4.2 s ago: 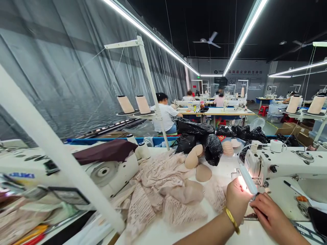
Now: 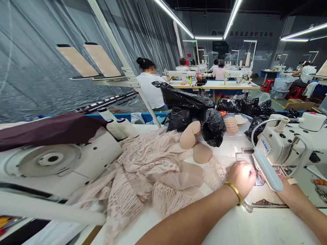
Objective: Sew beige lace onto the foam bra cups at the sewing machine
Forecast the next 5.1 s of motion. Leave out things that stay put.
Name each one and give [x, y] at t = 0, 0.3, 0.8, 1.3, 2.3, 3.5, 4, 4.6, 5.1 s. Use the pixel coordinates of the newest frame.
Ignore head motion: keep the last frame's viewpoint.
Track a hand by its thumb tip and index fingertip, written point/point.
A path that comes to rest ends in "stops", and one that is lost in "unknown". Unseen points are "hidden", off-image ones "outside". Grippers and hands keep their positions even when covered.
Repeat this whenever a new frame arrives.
foam bra cup with beige lace: [215, 174] [215, 174] [215, 174] [216, 177] [235, 184] [240, 176] [257, 244] outside outside
left hand: [251, 173]/[253, 180] [252, 174]/[253, 180] [254, 173]/[258, 176] [241, 182]/[241, 184] [251, 193]/[249, 195] [241, 178]/[248, 173] outside/[262, 243] outside/[261, 217] [273, 233]/[269, 214]
right hand: [262, 170]/[266, 179] [262, 172]/[264, 180] [259, 174]/[261, 178] [279, 180]/[279, 180] [271, 199]/[257, 198] [272, 192]/[263, 191] [273, 240]/[264, 203] outside/[285, 216] outside/[284, 204]

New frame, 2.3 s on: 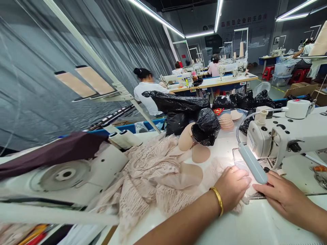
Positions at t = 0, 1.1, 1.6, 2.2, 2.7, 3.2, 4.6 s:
foam bra cup with beige lace: [230, 180] [234, 169] [244, 219] [260, 232] [266, 229] [259, 210] [254, 190]
left hand: [248, 186]/[246, 188] [238, 172]/[245, 167] [245, 241]/[255, 233] [256, 238]/[251, 210] [258, 225]/[260, 206] [250, 235]/[248, 239] [245, 202]/[244, 203]
right hand: [268, 190]/[254, 191] [267, 183]/[259, 184] [262, 230]/[258, 195] outside/[280, 205] [281, 239]/[280, 194] [268, 199]/[264, 203] [268, 180]/[257, 180]

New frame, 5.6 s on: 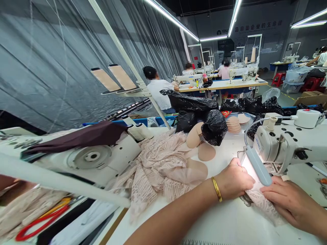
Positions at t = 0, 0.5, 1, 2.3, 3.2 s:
foam bra cup with beige lace: [255, 187] [256, 179] [256, 179] [258, 183] [259, 181]
left hand: [243, 185]/[242, 190] [250, 178]/[248, 185] [249, 189]/[250, 184] unknown
right hand: [272, 200]/[262, 201] [275, 185]/[264, 182] [276, 182]/[270, 181] [273, 184]/[257, 176] [276, 179]/[269, 177]

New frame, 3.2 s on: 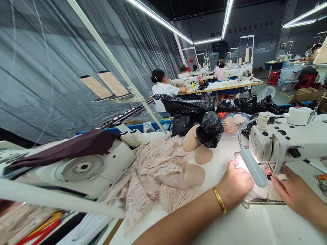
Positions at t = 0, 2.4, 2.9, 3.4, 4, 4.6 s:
foam bra cup with beige lace: [256, 182] [242, 156] stops
beige lace piece: [176, 195] [195, 215] outside [226, 205] [229, 217] outside
beige foam bra cup: [194, 176] [194, 176] [194, 176] [199, 174] [233, 190] [244, 210]
left hand: [248, 182]/[252, 183] [198, 238]/[201, 241] [198, 231]/[206, 230] [213, 154]/[211, 151] [224, 189]/[221, 193] [238, 222]/[239, 214]

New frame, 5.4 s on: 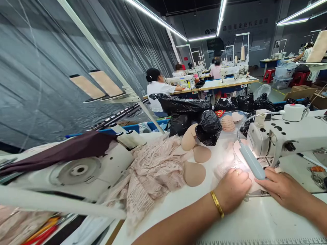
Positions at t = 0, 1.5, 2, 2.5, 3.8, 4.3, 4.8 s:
beige lace piece: [235, 174] [241, 175] [241, 176] [231, 162] [235, 208] [238, 205] [261, 229]
beige foam bra cup: [245, 178] [248, 179] [248, 180] [236, 165] [248, 211] [251, 207] [256, 202]
right hand: [267, 184]/[255, 184] [266, 181]/[262, 186] [268, 183]/[261, 185] [266, 181]/[257, 180] [259, 216]/[257, 182] [258, 219]/[260, 183] [263, 194]/[261, 202]

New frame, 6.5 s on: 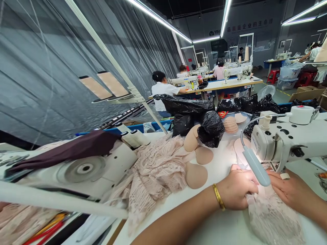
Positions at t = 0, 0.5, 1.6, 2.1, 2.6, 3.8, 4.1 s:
beige lace piece: [271, 211] [266, 207] [259, 194] [260, 184] [251, 176] [253, 179] [254, 180]
beige foam bra cup: [261, 189] [258, 186] [258, 191] [260, 184] [254, 186] [257, 185] [258, 185]
left hand: [251, 199]/[253, 199] [241, 192]/[247, 194] [244, 186]/[254, 182] [248, 215]/[247, 188] [245, 191]/[252, 193] [244, 181]/[247, 183] [244, 181]/[247, 184]

